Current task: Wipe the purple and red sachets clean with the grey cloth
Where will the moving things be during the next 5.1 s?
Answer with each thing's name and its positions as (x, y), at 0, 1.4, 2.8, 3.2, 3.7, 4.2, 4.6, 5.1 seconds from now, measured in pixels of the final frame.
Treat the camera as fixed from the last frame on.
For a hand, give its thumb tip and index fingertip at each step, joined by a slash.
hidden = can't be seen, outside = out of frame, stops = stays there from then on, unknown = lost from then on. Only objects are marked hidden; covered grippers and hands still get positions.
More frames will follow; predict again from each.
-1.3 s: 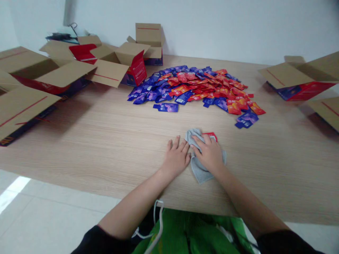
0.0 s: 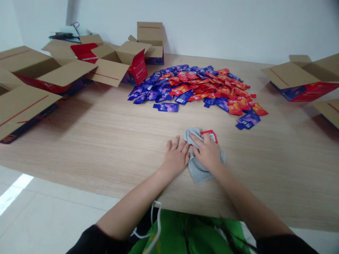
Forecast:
grey cloth: (201, 158) (228, 153) (199, 158) (220, 149) (224, 153) (221, 153) (212, 152) (203, 114)
red sachet: (204, 138) hidden (204, 137) (201, 137) (202, 137) (201, 136) (197, 128) (197, 96)
right hand: (194, 146)/(190, 135) (225, 140)/(223, 132) (194, 146)/(188, 137) (216, 137)/(214, 128) (221, 139)/(218, 131) (218, 140)/(215, 132) (206, 140)/(202, 131) (200, 104)/(201, 100)

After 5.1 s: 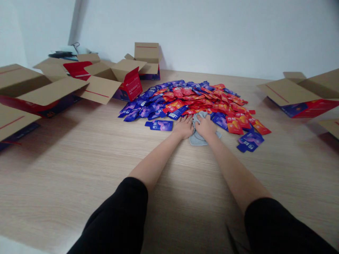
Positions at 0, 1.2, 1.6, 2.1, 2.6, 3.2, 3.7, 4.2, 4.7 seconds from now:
grey cloth: (201, 131) (197, 171) (181, 180) (204, 179) (193, 180) (183, 175) (193, 168) (211, 177) (204, 177)
purple sachet: (160, 126) (174, 163) (177, 167) (180, 173) (177, 173) (184, 170) stops
left hand: (194, 126)/(193, 118) (165, 175)/(173, 161) (168, 185)/(169, 174) (168, 188)/(171, 167) (172, 197)/(169, 173) (174, 197)/(171, 174) (174, 195)/(171, 172) stops
right hand: (197, 121)/(198, 116) (190, 157)/(183, 149) (170, 175)/(164, 161) (202, 164)/(195, 150) (187, 175)/(179, 161) (170, 175)/(169, 160) (188, 167)/(178, 152) (208, 170)/(200, 155) (199, 174)/(192, 158)

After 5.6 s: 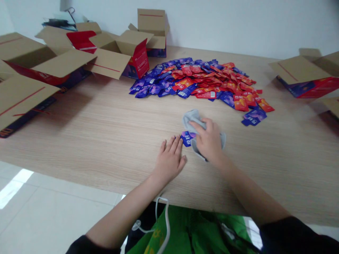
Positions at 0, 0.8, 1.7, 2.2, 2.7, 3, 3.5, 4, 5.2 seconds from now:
grey cloth: (202, 135) (197, 143) (218, 142) (219, 145) (215, 150) (213, 141) (223, 148) (225, 149) (218, 149)
right hand: (198, 134)/(191, 123) (185, 140)/(185, 130) (214, 133)/(209, 124) (210, 135)/(209, 128) (205, 139)/(203, 130) (207, 132)/(204, 120) (216, 134)/(212, 126) (218, 140)/(214, 130) (211, 140)/(207, 130)

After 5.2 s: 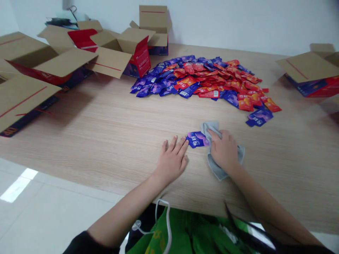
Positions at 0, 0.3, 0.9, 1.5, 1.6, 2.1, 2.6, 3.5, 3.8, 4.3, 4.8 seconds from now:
grey cloth: (220, 150) (210, 140) (205, 144) (200, 145) (200, 153) (198, 156) (200, 153) (232, 153) (231, 150) (218, 142) (216, 136)
purple sachet: (199, 139) (199, 139) (197, 140) (193, 140) (203, 139) (203, 139) (201, 139) (201, 139) (201, 138) (198, 133) (194, 121)
left hand: (186, 157)/(188, 142) (186, 156)/(188, 142) (186, 157)/(188, 143) (186, 157)/(189, 143) (186, 157)/(189, 144) (186, 157)/(188, 144) (186, 157)/(188, 144) (185, 156)/(189, 143) (186, 151)/(189, 142) (193, 139)/(188, 131) (181, 120)/(189, 118)
right hand: (213, 141)/(209, 131) (210, 136)/(204, 124) (204, 140)/(196, 127) (199, 139)/(190, 128) (196, 144)/(188, 135) (197, 145)/(189, 134) (201, 145)/(193, 133) (230, 143)/(224, 133) (231, 140)/(226, 130) (216, 132)/(210, 122) (214, 126)/(208, 116)

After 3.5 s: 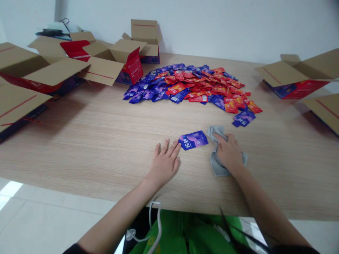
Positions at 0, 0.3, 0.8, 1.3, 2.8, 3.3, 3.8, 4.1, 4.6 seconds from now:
grey cloth: (222, 152) (221, 150) (209, 143) (207, 137) (209, 141) (210, 141) (213, 141) (200, 144) (198, 147)
purple sachet: (193, 140) (192, 140) (190, 135) (185, 125) (190, 132) (190, 133) (191, 133) (185, 133) (191, 131)
left hand: (178, 158)/(181, 145) (178, 153)/(181, 144) (185, 141)/(181, 134) (173, 124)/(181, 121) (180, 139)/(185, 131) (181, 143)/(183, 132) (183, 144)/(183, 132) (184, 143)/(182, 132) (182, 144)/(181, 137)
right hand: (220, 144)/(214, 134) (220, 140)/(215, 131) (206, 134)/(201, 125) (204, 128)/(199, 119) (201, 130)/(199, 122) (201, 131)/(199, 123) (212, 121)/(210, 115) (193, 127)/(189, 120) (180, 137)/(174, 126)

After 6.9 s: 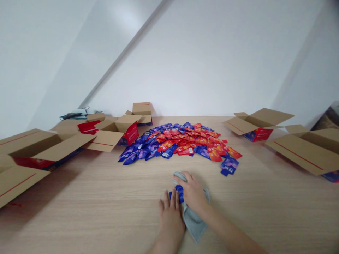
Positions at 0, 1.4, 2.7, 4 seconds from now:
grey cloth: (193, 208) (210, 211) (194, 206) (193, 209)
purple sachet: (181, 193) (185, 192) (187, 189) (188, 191)
right hand: (185, 187)/(173, 178) (202, 197)/(188, 184) (180, 196)/(172, 190) (181, 193)/(171, 187)

